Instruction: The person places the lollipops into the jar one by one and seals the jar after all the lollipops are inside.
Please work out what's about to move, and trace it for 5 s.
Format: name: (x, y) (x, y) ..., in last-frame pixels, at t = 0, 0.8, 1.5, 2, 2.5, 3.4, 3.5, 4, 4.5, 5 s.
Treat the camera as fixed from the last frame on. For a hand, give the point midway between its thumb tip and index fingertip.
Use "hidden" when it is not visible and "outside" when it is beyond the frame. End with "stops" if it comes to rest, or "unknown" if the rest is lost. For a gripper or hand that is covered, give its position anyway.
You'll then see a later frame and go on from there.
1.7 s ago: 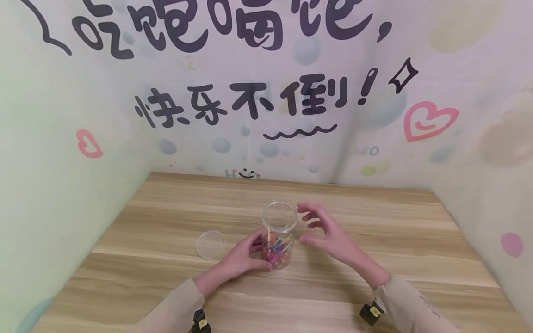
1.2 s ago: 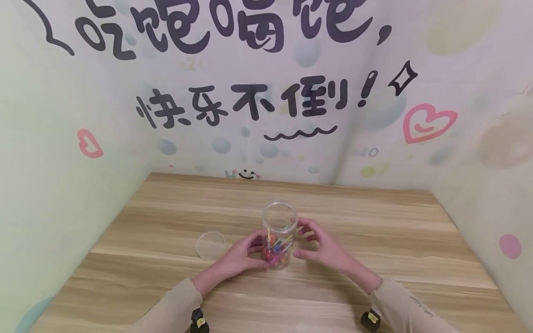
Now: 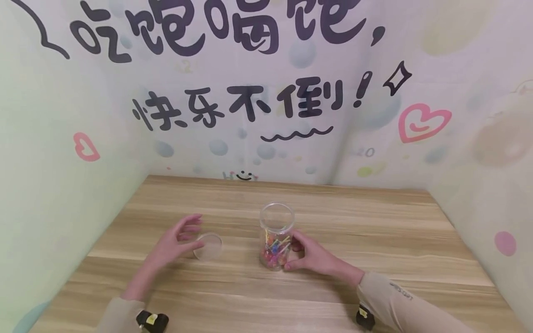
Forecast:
clear round plastic jar lid: (208, 246) (208, 246) (209, 246) (209, 240) (207, 235) (218, 220) (220, 218) (241, 205) (266, 210) (276, 214)
left hand: (204, 229) (209, 245) (211, 247) (210, 239) (209, 233) (222, 221) (224, 219) (245, 204) (266, 209) (275, 213)

